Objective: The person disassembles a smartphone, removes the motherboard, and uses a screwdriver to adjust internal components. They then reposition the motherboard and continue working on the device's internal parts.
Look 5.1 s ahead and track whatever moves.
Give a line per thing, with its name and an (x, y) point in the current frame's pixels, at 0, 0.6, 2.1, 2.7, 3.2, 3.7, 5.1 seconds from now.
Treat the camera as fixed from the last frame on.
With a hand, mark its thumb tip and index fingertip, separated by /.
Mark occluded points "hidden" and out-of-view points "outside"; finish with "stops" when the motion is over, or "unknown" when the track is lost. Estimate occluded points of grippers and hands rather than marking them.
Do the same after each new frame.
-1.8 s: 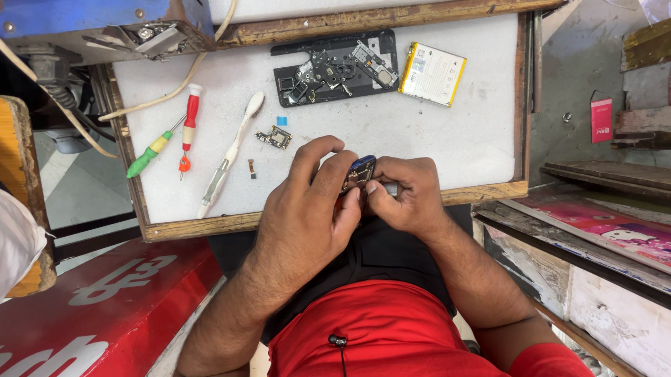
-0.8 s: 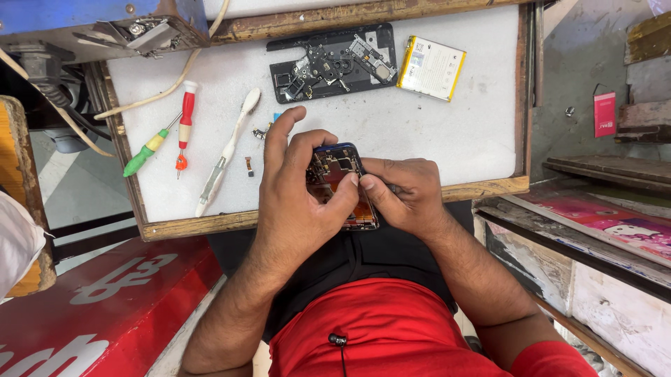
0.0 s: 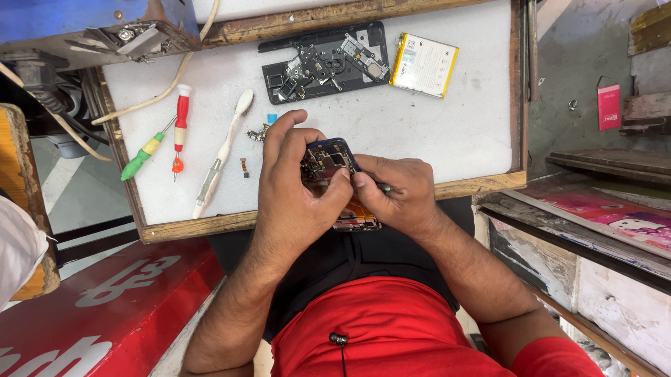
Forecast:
green and yellow screwdriver: (148, 148) (148, 148) (135, 144) (303, 194) (311, 188) (315, 195) (325, 209)
left hand: (345, 175)/(321, 138) (347, 180)/(321, 147) (140, 151)/(122, 140) (313, 200)/(301, 182) (323, 190)/(313, 176) (330, 196)/(316, 182) (349, 207)/(324, 193)
right hand: (355, 174)/(350, 159) (356, 175)/(351, 160) (368, 154)/(358, 145) (369, 160)/(362, 152) (367, 165)/(363, 157) stops

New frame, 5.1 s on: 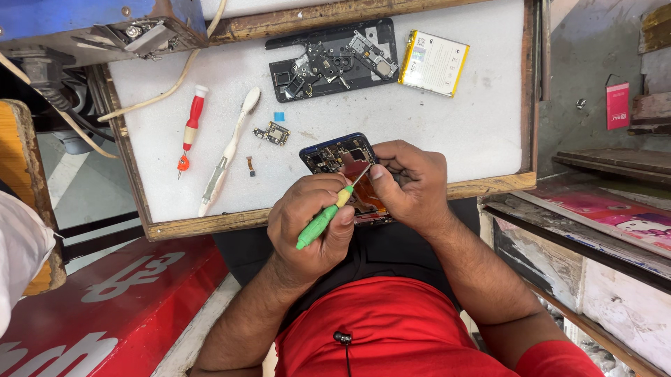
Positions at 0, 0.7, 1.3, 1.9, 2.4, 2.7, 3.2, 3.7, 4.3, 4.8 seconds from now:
opened blue smartphone: (348, 180) (351, 181) (381, 177) (378, 169) (368, 176) (365, 176) (371, 138) (373, 136) (373, 131) (375, 128)
green and yellow screwdriver: (332, 209) (336, 212) (285, 219) (337, 202) (330, 206) (329, 207) (276, 213) (357, 192) (370, 196) (366, 192)
left hand: (357, 208)/(331, 194) (361, 210)/(336, 196) (322, 208)/(312, 196) (349, 194)/(339, 178) (339, 205)/(331, 186) (335, 205)/(328, 185) (310, 205)/(308, 167) (393, 182)/(377, 168) (405, 194)/(381, 175) (402, 186)/(379, 169)
right hand: (374, 164)/(367, 157) (377, 166)/(371, 158) (413, 155)/(399, 151) (411, 162)/(399, 143) (399, 168)/(388, 153) (397, 168)/(386, 153) (407, 153)/(400, 135) (406, 152)/(402, 134) (407, 151)/(404, 132) (409, 151)/(407, 131)

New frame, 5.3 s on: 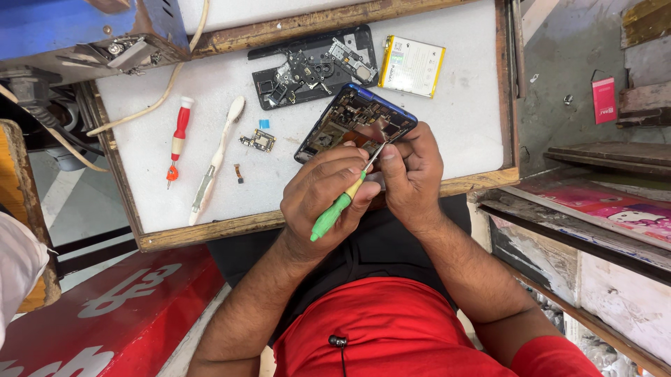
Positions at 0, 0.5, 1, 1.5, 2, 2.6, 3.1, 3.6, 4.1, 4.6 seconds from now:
opened blue smartphone: (352, 128) (353, 128) (356, 125) (357, 126) (358, 125) (361, 131) stops
green and yellow screwdriver: (346, 196) (353, 199) (350, 193) (350, 191) (354, 194) (358, 198) (360, 202) (357, 198) (357, 198) (360, 211)
left hand: (382, 190)/(356, 174) (386, 191)/(363, 175) (383, 183)/(363, 170) (384, 185)/(364, 171) (386, 188)/(363, 174) (394, 197)/(371, 178) (394, 199)/(372, 182) (389, 193)/(370, 180) (388, 193)/(368, 180) (393, 202)/(372, 188)
right hand: (387, 148)/(385, 129) (388, 148)/(387, 132) (391, 146)/(390, 131) (393, 145)/(392, 128) (393, 145)/(394, 130) (398, 148)/(397, 135) (404, 149)/(402, 140) (399, 150)/(398, 137) (401, 152)/(393, 133) (402, 155)/(392, 137)

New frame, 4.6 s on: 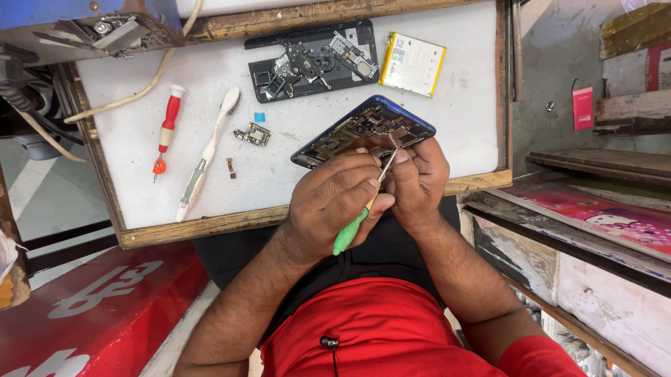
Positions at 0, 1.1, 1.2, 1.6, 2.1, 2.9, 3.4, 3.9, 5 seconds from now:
green and yellow screwdriver: (363, 209) (358, 201) (359, 200) (359, 200) (358, 191) (359, 192) (361, 194) (361, 195) (148, 109)
left hand: (396, 201)/(376, 186) (388, 194)/(370, 180) (388, 194)/(370, 179) (390, 193)/(372, 178) (387, 180)/(369, 172) (389, 182)/(373, 172) (393, 186)/(375, 176) (394, 186)/(376, 174) (193, 146)/(173, 122)
right hand: (401, 154)/(391, 136) (396, 150)/(388, 133) (396, 149)/(387, 133) (395, 149)/(388, 129) (396, 148)/(388, 125) (399, 146)/(393, 126) (400, 146)/(394, 125) (401, 146)/(394, 130) (407, 124)/(379, 116)

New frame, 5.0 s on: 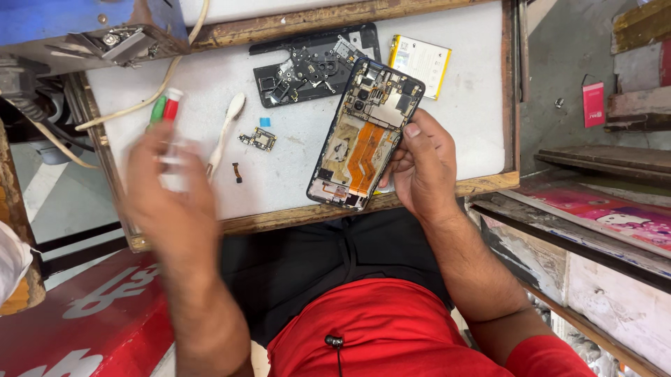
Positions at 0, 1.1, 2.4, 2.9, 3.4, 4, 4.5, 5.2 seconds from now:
opened blue smartphone: (366, 134) (356, 149) (358, 149) (353, 147) (347, 133) (347, 118) (350, 119) (365, 122)
green and yellow screwdriver: (158, 113) (151, 136) stops
left hand: (202, 149)/(183, 125) (344, 189)/(328, 157) (340, 190)/(333, 159) (333, 185)/(323, 150) (316, 168)/(299, 136) (366, 160)/(363, 142) (367, 161)/(364, 144) (212, 181)/(201, 165)
right hand: (413, 125)/(385, 118) (383, 142)/(380, 106) (396, 142)/(382, 122) (390, 141)/(377, 116) (390, 135)/(380, 108) (395, 137)/(388, 108) (386, 144)/(394, 108) (406, 128)/(397, 95)

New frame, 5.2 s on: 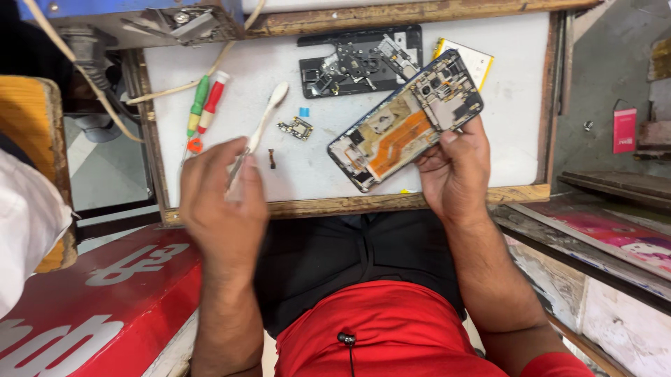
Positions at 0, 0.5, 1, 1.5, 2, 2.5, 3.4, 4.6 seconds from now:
opened blue smartphone: (406, 121) (407, 122) (403, 145) (399, 172) (398, 176) (397, 177) (398, 186) (408, 189)
small brown flex cable: (272, 158) (270, 160) (285, 154) (318, 157) (354, 153) (392, 142) (401, 150) (408, 165)
left hand: (254, 162)/(247, 145) (277, 169)/(261, 163) (280, 163)/(274, 158) (309, 163)/(304, 153) (344, 157)/(344, 142) (380, 154)/(381, 136) (392, 159)/(385, 114) (398, 166)/(400, 135)
right hand: (448, 131)/(441, 98) (453, 132)/(442, 95) (450, 133)/(431, 107) (426, 141)/(409, 126) (419, 146)/(407, 133) (419, 147)/(407, 137) (410, 148)/(405, 151) (420, 159)/(415, 161)

